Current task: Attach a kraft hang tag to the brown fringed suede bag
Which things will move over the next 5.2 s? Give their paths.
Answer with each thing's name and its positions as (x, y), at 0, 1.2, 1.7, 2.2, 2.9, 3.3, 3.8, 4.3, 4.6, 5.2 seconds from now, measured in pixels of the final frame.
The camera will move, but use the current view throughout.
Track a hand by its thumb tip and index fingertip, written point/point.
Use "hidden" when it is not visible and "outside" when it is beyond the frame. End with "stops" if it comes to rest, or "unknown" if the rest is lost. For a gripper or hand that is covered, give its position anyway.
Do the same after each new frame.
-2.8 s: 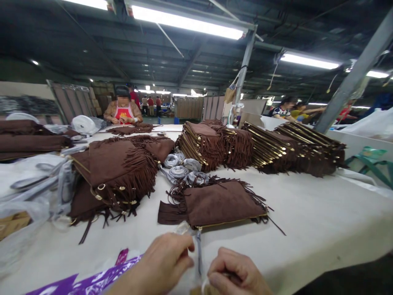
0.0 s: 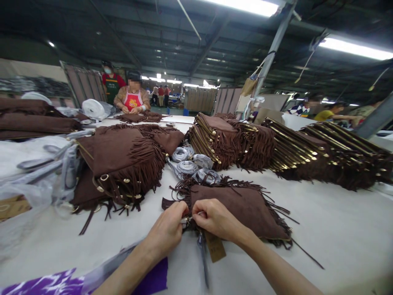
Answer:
kraft paper hang tag with white string: (215, 245) (208, 234) (208, 233) (208, 233) (206, 228) stops
left hand: (175, 226)/(186, 221) (173, 214)/(182, 211) (173, 213)/(180, 210) (172, 214)/(181, 210) (185, 210)/(188, 218) (185, 215)/(180, 214) (177, 215)/(179, 209) (176, 214)/(179, 209) (177, 214)/(179, 209) (174, 212)/(179, 207)
right hand: (200, 216)/(196, 221) (197, 213)/(195, 219) (194, 211)/(192, 215) (192, 210)/(193, 215) (186, 204)/(187, 211) (186, 210)/(186, 213) (194, 209)/(192, 213) (192, 208)/(190, 212) (192, 207)/(189, 211) (184, 210)/(188, 214)

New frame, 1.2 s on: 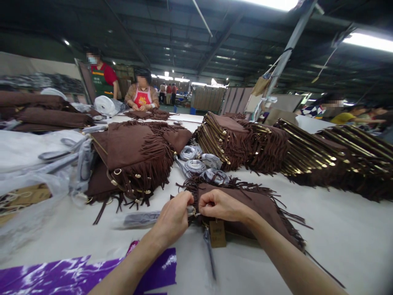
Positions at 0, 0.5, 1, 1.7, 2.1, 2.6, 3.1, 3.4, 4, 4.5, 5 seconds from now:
kraft paper hang tag with white string: (217, 234) (217, 233) (217, 232) (216, 228) (215, 227) (215, 228) (214, 227) (214, 227) (214, 226) stops
left hand: (182, 211)/(191, 209) (181, 210)/(189, 208) (181, 211)/(190, 208) (195, 208)/(197, 216) (195, 213)/(189, 212) (186, 212)/(188, 206) (185, 211)/(188, 207) (186, 211)/(188, 206) (183, 210)/(188, 205) (186, 209)/(187, 212) (190, 210)/(194, 219)
right hand: (206, 212)/(204, 217) (203, 209)/(201, 214) (201, 209)/(202, 213) (196, 203)/(196, 209) (195, 208)/(195, 211) (203, 208)/(201, 212) (201, 206)/(199, 210) (201, 206)/(198, 210) (193, 208)/(196, 212) (193, 206)/(196, 209) (193, 205)/(197, 208)

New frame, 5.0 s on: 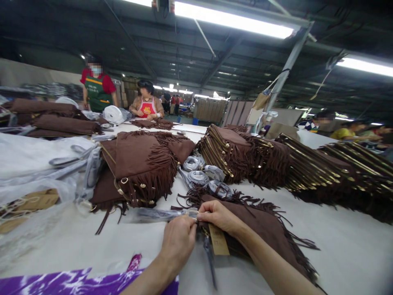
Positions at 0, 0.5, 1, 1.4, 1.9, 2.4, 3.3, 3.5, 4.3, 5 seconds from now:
kraft paper hang tag with white string: (219, 239) (218, 239) (216, 243) (215, 236) (214, 239) (203, 243) (197, 217) (197, 213) stops
left hand: (193, 224)/(197, 233) (195, 220)/(192, 230) (186, 207)/(186, 213) (194, 216)/(194, 221) (191, 214)/(190, 222) (187, 207)/(186, 209) (190, 204)/(191, 198) (192, 204)/(191, 198) (182, 211)/(177, 219) (178, 209)/(188, 196)
right hand: (196, 218)/(200, 221) (197, 218)/(200, 222) (193, 217)/(189, 215) (192, 207)/(195, 211) (191, 207)/(194, 210) (193, 213)/(197, 218) (200, 212)/(201, 216) (198, 208)/(200, 208) (198, 209)/(193, 205) (201, 207)/(197, 201)

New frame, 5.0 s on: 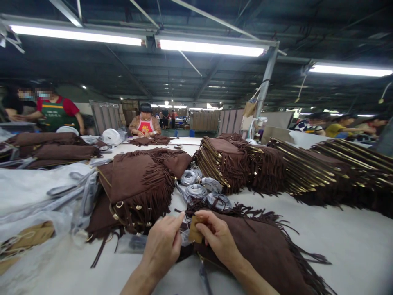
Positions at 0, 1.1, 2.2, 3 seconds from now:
kraft paper hang tag with white string: (196, 229) (198, 228) (182, 294) (182, 294)
left hand: (175, 229)/(185, 214) (199, 256)/(212, 247) (151, 205)/(144, 216) (190, 259)/(204, 246)
right hand: (197, 225)/(194, 219) (198, 218)/(203, 226) (203, 236)/(197, 239) (238, 271)/(222, 254)

